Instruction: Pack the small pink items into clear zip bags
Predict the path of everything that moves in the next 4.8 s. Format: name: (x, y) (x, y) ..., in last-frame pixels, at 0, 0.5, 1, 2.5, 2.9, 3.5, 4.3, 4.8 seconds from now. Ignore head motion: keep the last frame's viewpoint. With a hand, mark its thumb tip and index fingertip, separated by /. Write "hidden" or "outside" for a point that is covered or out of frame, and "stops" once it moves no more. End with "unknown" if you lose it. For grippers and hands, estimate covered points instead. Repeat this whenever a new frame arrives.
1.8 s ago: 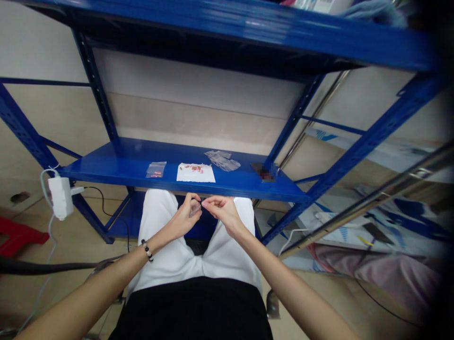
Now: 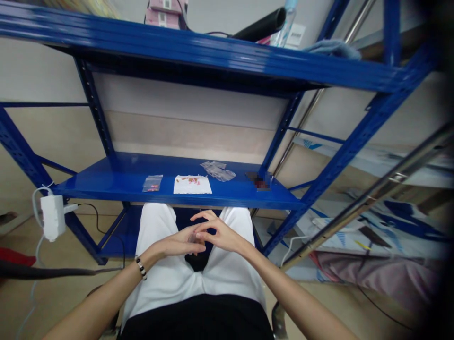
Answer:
small clear zip bag: (196, 241) (192, 231) (194, 237) (176, 216) (177, 222) (176, 226) (172, 215) (172, 215)
left hand: (207, 248)/(211, 236) (199, 233)/(196, 230) (198, 238)/(196, 235) (187, 204)/(185, 205) (188, 210)/(189, 211) (190, 217)/(189, 215) (183, 202)/(181, 199) (183, 203)/(182, 202)
right hand: (196, 235)/(194, 237) (198, 230)/(191, 235) (193, 254)/(191, 250) (169, 190)/(173, 191) (178, 185)/(179, 188) (207, 177)/(201, 173) (191, 179)/(190, 178) unknown

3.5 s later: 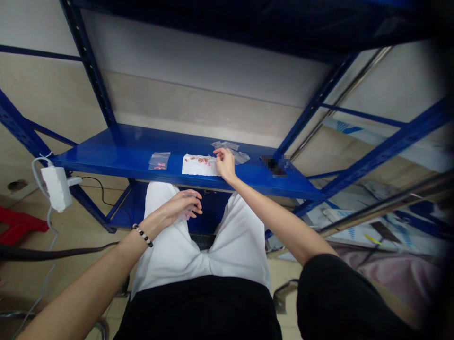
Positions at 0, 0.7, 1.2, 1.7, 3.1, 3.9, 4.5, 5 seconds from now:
small clear zip bag: (187, 210) (184, 199) (184, 200) (184, 198) (223, 209) (217, 218) (216, 230) (217, 221)
left hand: (203, 202)/(201, 199) (197, 186)/(194, 182) (197, 186)/(196, 186) (196, 186)/(195, 185) (228, 228)/(228, 223) (216, 204)/(216, 206) (220, 211)/(216, 215) (215, 205)/(214, 207)
right hand: (220, 158)/(214, 153) (202, 160)/(201, 158) unknown

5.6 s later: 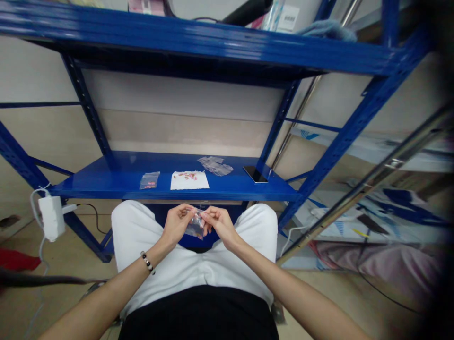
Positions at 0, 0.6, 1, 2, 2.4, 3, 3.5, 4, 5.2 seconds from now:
small clear zip bag: (196, 224) (196, 231) (197, 218) (152, 175) (150, 178) stops
small clear zip bag: hidden hidden hidden hidden (219, 166) (227, 159) (205, 219) (198, 228) (201, 230)
left hand: (198, 210)/(197, 212) (204, 216)/(202, 218) (199, 205)/(197, 212) (153, 170)/(151, 165) (205, 260)/(217, 252) (198, 238)/(201, 243) (196, 217)/(204, 225) (200, 226)/(197, 234) (202, 237)/(204, 218)
right hand: (203, 212)/(204, 218) (201, 215)/(203, 223) (201, 210)/(208, 218) (208, 196)/(201, 211) (220, 171)/(221, 164) (228, 159)/(226, 161) (213, 213)/(211, 215) (201, 219)/(202, 223) (205, 232)/(198, 221)

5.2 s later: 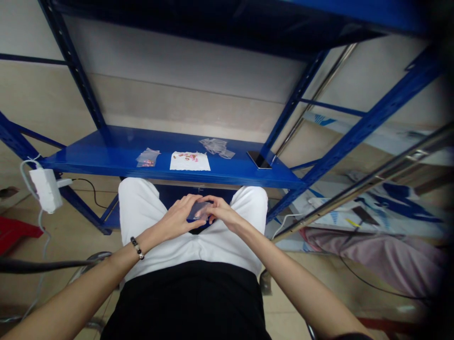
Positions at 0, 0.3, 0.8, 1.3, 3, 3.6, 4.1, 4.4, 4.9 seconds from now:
small clear zip bag: (201, 212) (202, 209) (192, 199) (194, 205) (192, 217) (200, 228) (199, 226) (200, 227) (190, 211)
left hand: (202, 217)/(205, 200) (196, 212)/(206, 204) (193, 200)/(196, 203) (196, 208)/(204, 204) (199, 219)/(195, 221) (202, 227)/(198, 230) (204, 227)/(198, 230) (203, 228)/(199, 230) (198, 216)/(194, 218)
right hand: (205, 213)/(198, 202) (205, 208)/(200, 200) (208, 205)/(193, 202) (198, 208)/(196, 208) (229, 177)/(227, 178) (260, 156)/(263, 156) unknown

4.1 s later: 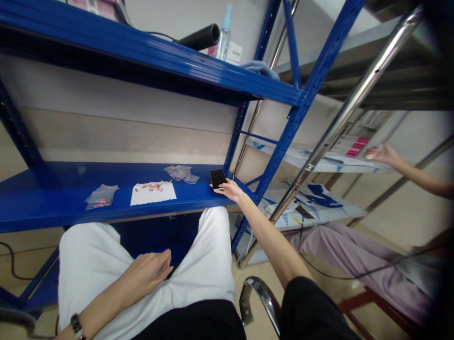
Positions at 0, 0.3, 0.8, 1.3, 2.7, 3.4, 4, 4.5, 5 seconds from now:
small clear zip bag: (165, 265) (165, 267) (153, 251) (141, 235) (121, 224) (136, 258) (143, 250) (132, 248) (134, 254)
left hand: (171, 265)/(164, 271) (169, 266)/(165, 270) (162, 254)/(158, 257) (151, 235)/(148, 238) (131, 216)/(131, 217) (156, 237)/(156, 238) (160, 236)/(156, 236) (152, 230)/(152, 232) (155, 245)/(152, 246)

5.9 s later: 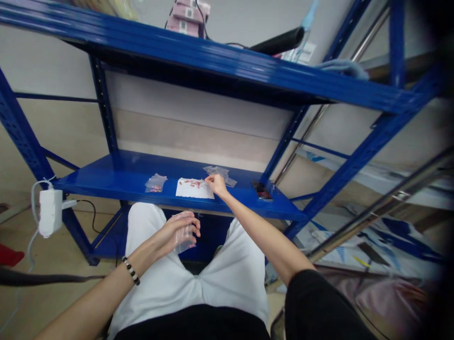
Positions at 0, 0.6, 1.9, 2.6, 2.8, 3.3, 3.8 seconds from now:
small clear zip bag: (184, 236) (182, 230) (185, 234) (180, 222) (179, 221) (184, 239) (200, 255)
left hand: (195, 222)/(195, 219) (195, 220)/(194, 219) (201, 234)/(195, 234) (197, 218)/(189, 223) (197, 219)/(189, 223) (201, 233)/(197, 232) (215, 253)/(211, 254)
right hand: (207, 180)/(205, 181) (202, 186)/(202, 185) (203, 177)/(200, 179) (182, 182)/(183, 181) (182, 183)/(181, 181) (187, 203)/(187, 205) (204, 240)/(201, 243)

